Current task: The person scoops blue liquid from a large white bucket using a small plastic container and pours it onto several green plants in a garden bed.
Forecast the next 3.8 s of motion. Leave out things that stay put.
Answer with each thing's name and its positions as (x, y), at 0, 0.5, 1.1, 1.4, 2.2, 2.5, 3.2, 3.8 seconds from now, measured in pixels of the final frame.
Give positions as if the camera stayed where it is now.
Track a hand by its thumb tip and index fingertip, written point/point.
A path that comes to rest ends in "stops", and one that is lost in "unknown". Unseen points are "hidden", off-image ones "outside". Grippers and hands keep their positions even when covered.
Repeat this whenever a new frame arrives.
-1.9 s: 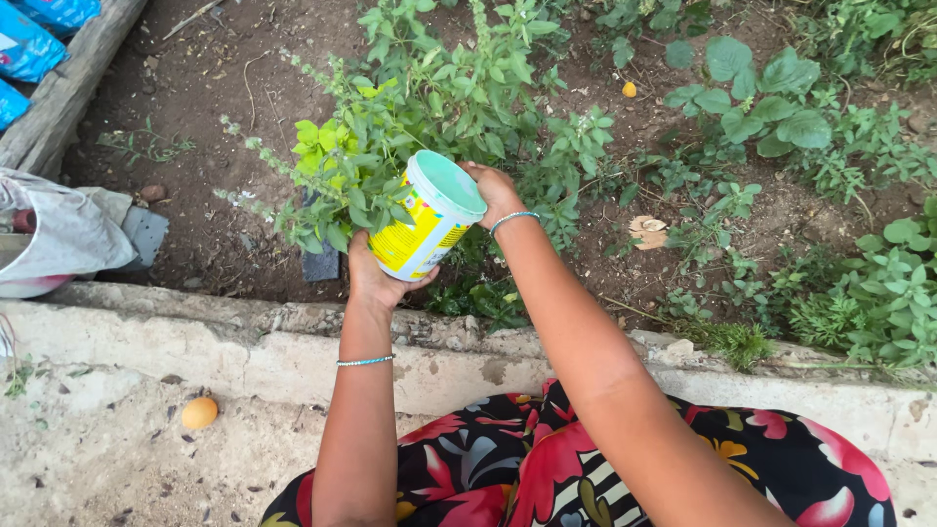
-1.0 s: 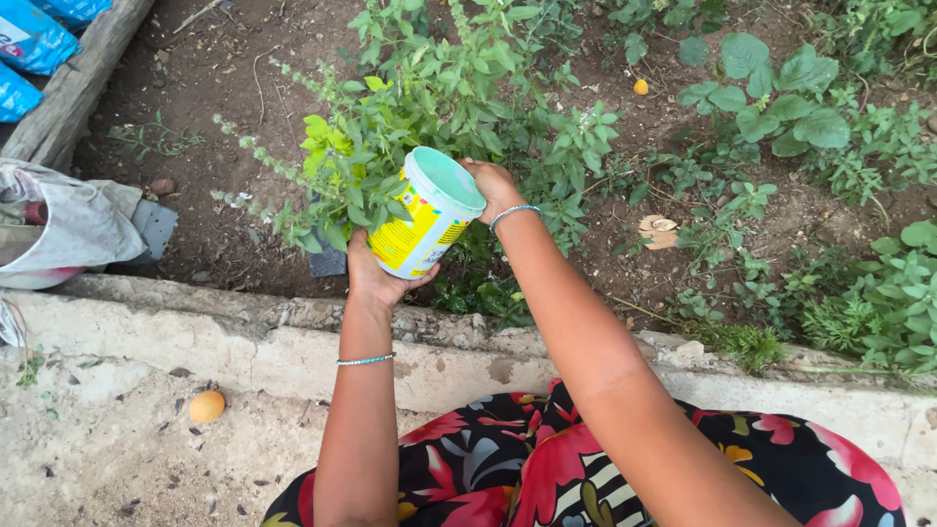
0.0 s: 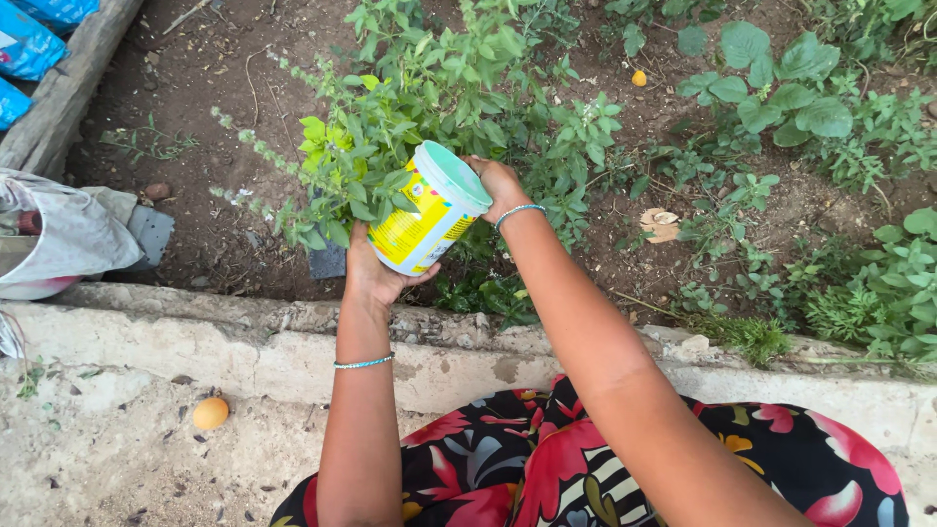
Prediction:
left hand: (361, 211)/(409, 208) (362, 209)/(411, 206) (364, 206)/(412, 204) (366, 206)/(414, 206) (363, 207)/(408, 207) (360, 207)/(407, 206) (352, 210)/(416, 210) (425, 235)/(406, 202)
right hand: (471, 156)/(455, 161) (473, 156)/(458, 160) (479, 158)/(462, 161) (483, 157)/(466, 162) (477, 161)/(462, 164) (474, 160)/(460, 164) (481, 157)/(470, 157) (488, 154)/(475, 155)

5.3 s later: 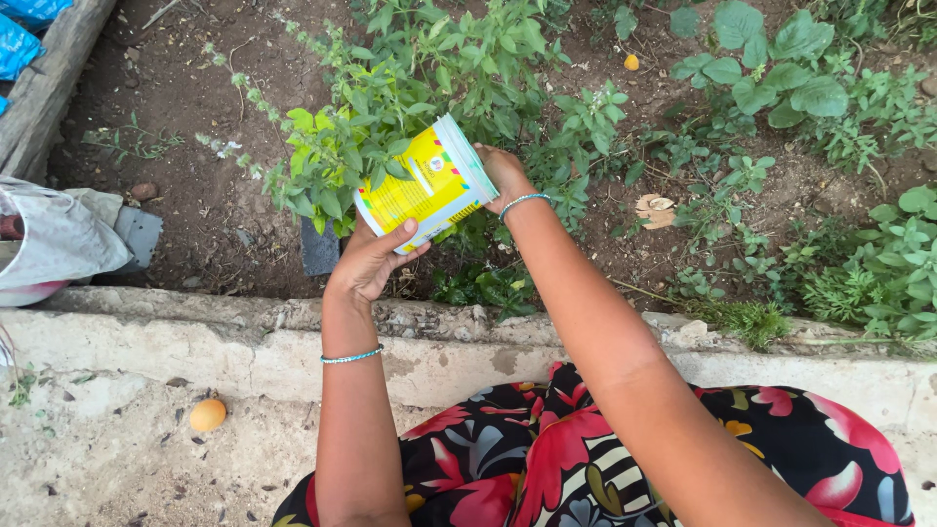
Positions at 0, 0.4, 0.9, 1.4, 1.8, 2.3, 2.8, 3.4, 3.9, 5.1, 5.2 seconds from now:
small yellow plastic tub: (426, 184) (426, 184) (426, 180) (426, 180) (427, 181) (428, 183) (432, 179) (428, 177) (427, 180) (430, 269) (417, 268)
left hand: (414, 225)/(381, 185) (416, 224)/(390, 187) (417, 218)/(374, 179) (418, 218)/(374, 178) (417, 219)/(377, 179) (419, 220)/(380, 180) (424, 218)/(378, 175) (418, 217)/(378, 177) (415, 217)/(376, 176) (382, 305)/(368, 234) (375, 305)/(366, 250)
right hand: (477, 146)/(465, 145) (480, 147)/(466, 146) (482, 144)/(468, 143) (480, 142)/(466, 144) (480, 145)/(467, 147) (484, 148)/(468, 147) (485, 147)/(470, 147) (487, 148)/(472, 150) (485, 152)/(472, 151) (449, 230)/(419, 236) (442, 234)/(415, 242)

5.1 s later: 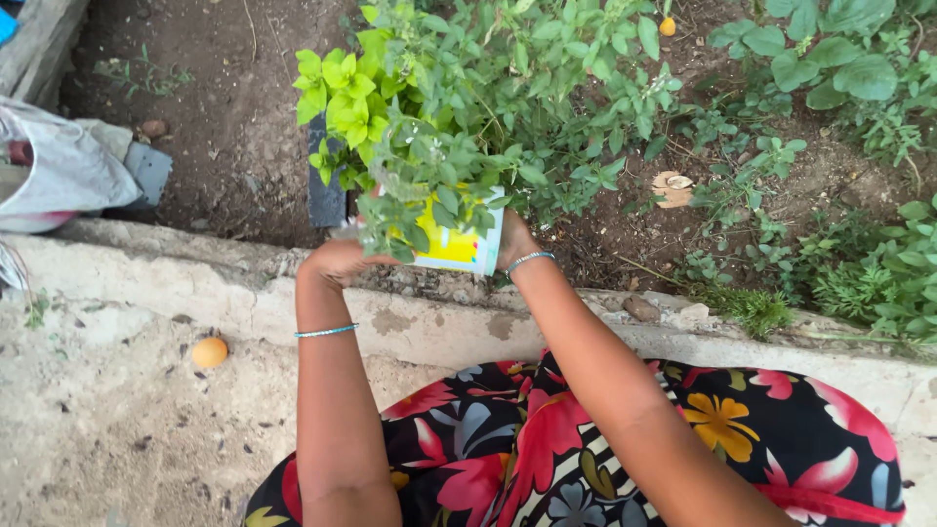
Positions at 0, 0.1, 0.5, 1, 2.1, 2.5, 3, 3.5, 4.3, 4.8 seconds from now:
small yellow plastic tub: (451, 230) (437, 229) (442, 236) (549, 235) (907, 258) (835, 222) (739, 204) (734, 138) hidden hidden
left hand: (401, 264)/(390, 189) (392, 263)/(386, 205) (400, 264)/(412, 231) (513, 258)/(516, 228) (872, 290)/(861, 151) (806, 260)/(786, 138) (723, 244)/(677, 153) (734, 188)/(651, 121) outside unknown
right hand: (474, 191)/(442, 195) (466, 195)/(437, 200) (498, 224)/(498, 230) (644, 186)/(624, 187) (902, 248)/(879, 213) (782, 245)/(772, 233) (784, 232)/(765, 239) (776, 171)/(766, 158) unknown

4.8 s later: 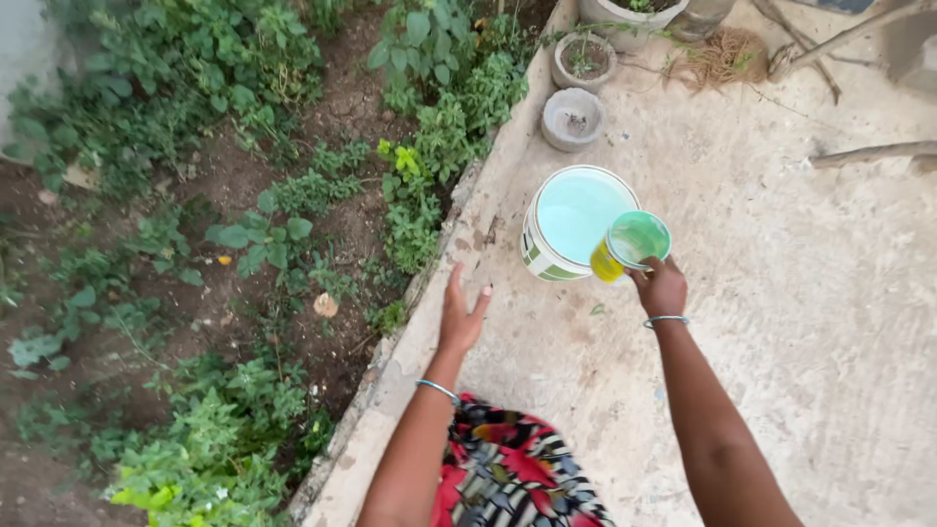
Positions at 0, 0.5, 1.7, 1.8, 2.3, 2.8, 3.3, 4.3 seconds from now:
small yellow plastic tub: (631, 246) (619, 221) (615, 201) (604, 208) (419, 352) (267, 365) (292, 291) (371, 344)
left hand: (489, 287)/(455, 258) (538, 272)/(506, 252) (532, 285)/(528, 287) (528, 283)/(527, 287) (366, 398)/(408, 343) (227, 415)/(250, 365) (264, 333)/(280, 299) (343, 354)/(363, 347)
right hand: (624, 266)/(639, 260) (620, 230)/(620, 223) (629, 223)/(636, 214) (624, 230)/(630, 220) (469, 348)/(461, 336) (263, 367)/(228, 348) (253, 237)/(238, 255) (378, 307)/(368, 307)

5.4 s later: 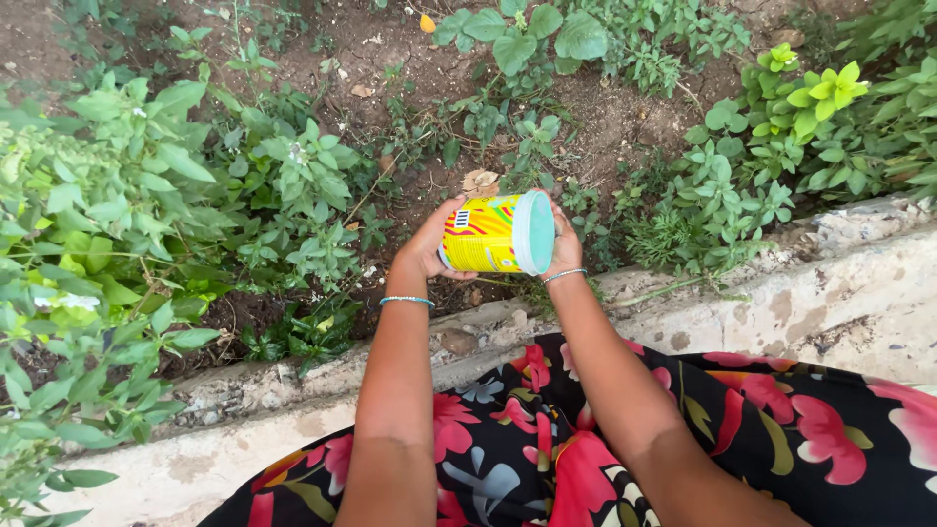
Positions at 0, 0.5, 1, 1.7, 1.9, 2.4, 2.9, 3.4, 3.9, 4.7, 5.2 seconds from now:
small yellow plastic tub: (496, 234) (496, 233) (494, 231) (480, 223) (478, 204) (505, 120) (496, 95) (453, 78) (406, 87) (284, 118) (224, 143)
left hand: (460, 197)/(480, 224) (460, 196)/(479, 224) (457, 194)/(477, 224) (438, 192)/(464, 220) (427, 177)/(458, 196) (445, 85)/(491, 121) (434, 54)/(477, 91) (380, 39)/(427, 71) (321, 60)/(377, 79) (185, 122)/(247, 113) (103, 163)/(182, 143)
right hand: (550, 211)/(539, 194) (553, 208)/(538, 193) (557, 205)/(540, 188) (547, 190)/(526, 173) (540, 159)/(516, 145) (556, 75)/(535, 62) (537, 58)/(522, 41) (486, 48)/(473, 27) (434, 50)/(417, 45) (318, 59)/(313, 70) (265, 79)/(254, 95)

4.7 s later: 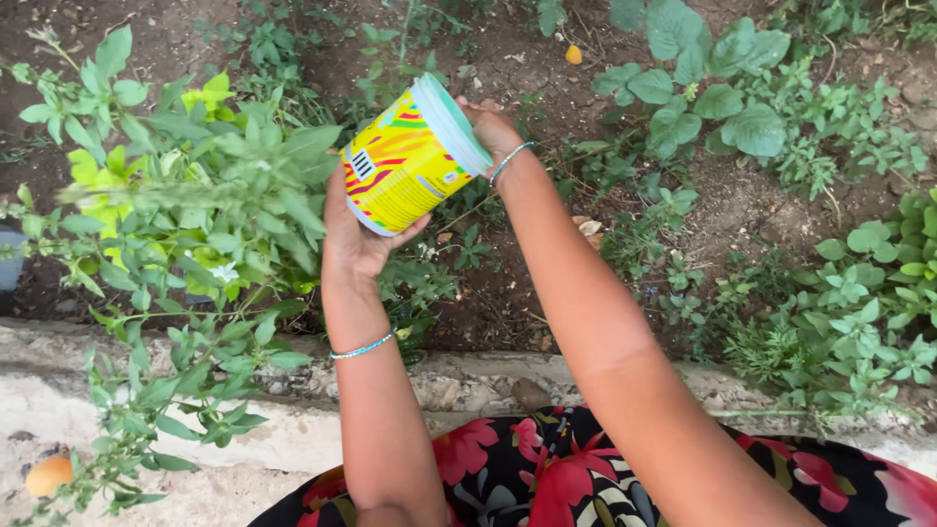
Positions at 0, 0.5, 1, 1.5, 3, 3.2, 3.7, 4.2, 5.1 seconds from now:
small yellow plastic tub: (414, 155) (355, 167) (341, 181) (332, 189) (362, 167) (333, 182) (348, 180) (457, 154) (618, 139)
left hand: (336, 158)/(388, 155) (259, 182)/(324, 170) (235, 190)/(308, 186) (221, 192)/(295, 188) (264, 161)/(327, 165) (231, 171)/(299, 176) (250, 168)/(311, 173) (387, 135)/(386, 140) (594, 112)/(550, 98)
right hand: (458, 99)/(450, 107) (405, 107)/(390, 119) (393, 133)/(380, 132) (389, 153)/(369, 143) (412, 123)/(387, 129) (392, 141)/(363, 150) (408, 145)/(379, 149) (498, 124)/(472, 119) (660, 106)/(625, 97)

